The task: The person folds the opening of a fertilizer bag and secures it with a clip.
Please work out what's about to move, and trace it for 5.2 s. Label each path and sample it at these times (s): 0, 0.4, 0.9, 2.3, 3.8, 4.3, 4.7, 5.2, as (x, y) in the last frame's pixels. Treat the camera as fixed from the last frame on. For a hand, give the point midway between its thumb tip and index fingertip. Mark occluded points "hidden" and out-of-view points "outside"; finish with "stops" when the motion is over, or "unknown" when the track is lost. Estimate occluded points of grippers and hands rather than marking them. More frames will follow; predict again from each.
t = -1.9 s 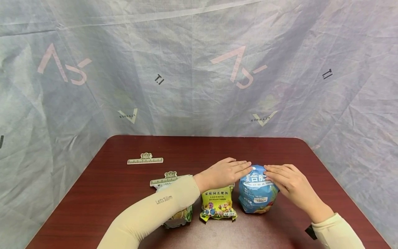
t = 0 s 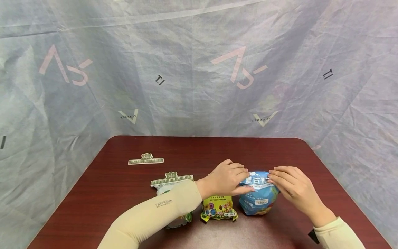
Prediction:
left hand: (252, 184) (251, 183) (250, 184) (249, 185) (246, 185) (246, 186) (244, 190) (241, 190)
right hand: (271, 180) (271, 180) (272, 181) (274, 182) (278, 184) (282, 184) (283, 187) (283, 188)

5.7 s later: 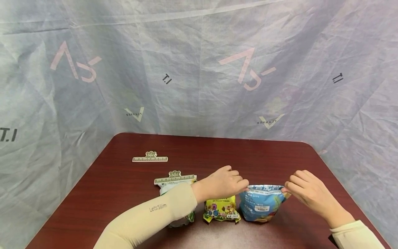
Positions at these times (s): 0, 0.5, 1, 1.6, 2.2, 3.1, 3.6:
left hand: (245, 189) (235, 186) (211, 174) (188, 165) (170, 159) (154, 155) (153, 155)

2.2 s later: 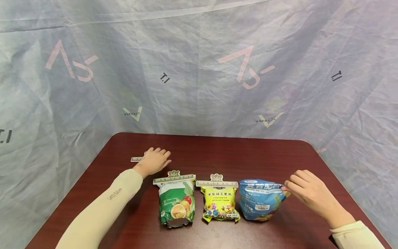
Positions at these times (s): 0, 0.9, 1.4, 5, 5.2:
white piano-key clip: (148, 158) (148, 158) (148, 158) hidden (166, 155)
left hand: (169, 159) (152, 155) (152, 155) unknown

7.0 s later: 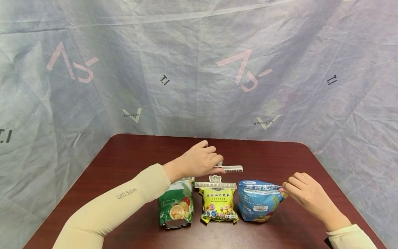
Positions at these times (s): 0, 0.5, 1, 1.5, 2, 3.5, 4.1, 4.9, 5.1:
white piano-key clip: (221, 168) (234, 173) (245, 179) (250, 182) (254, 182) (265, 184) (269, 184) stops
left hand: (221, 168) (235, 172) (244, 179) (251, 184) (255, 184) (267, 184) (273, 185) (279, 184) (279, 184)
right hand: (284, 190) (284, 191) (284, 190) (284, 190) (284, 190) (288, 185) (290, 185) stops

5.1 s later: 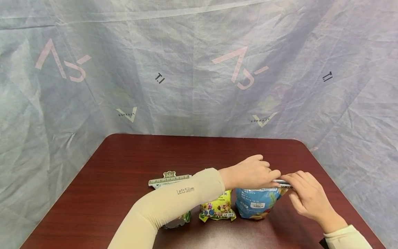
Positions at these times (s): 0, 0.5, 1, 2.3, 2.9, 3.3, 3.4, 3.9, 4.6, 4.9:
white piano-key clip: (269, 183) (268, 183) (267, 183) (265, 182) (265, 182) (265, 182) (265, 182) (265, 181) (267, 176) (267, 175)
left hand: (275, 182) (274, 183) (272, 182) (243, 184) (240, 186) (240, 186) (240, 186) (240, 184) (244, 178) (246, 177)

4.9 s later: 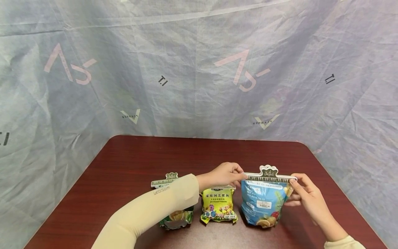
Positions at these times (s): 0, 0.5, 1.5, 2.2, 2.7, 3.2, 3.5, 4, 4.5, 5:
white piano-key clip: (269, 176) (268, 176) (262, 177) (260, 178) (259, 180) (258, 181) (258, 182) stops
right hand: (292, 181) (289, 179) (281, 180) (279, 182) (277, 182) (279, 182) (277, 182) (277, 191) (276, 192) (276, 187)

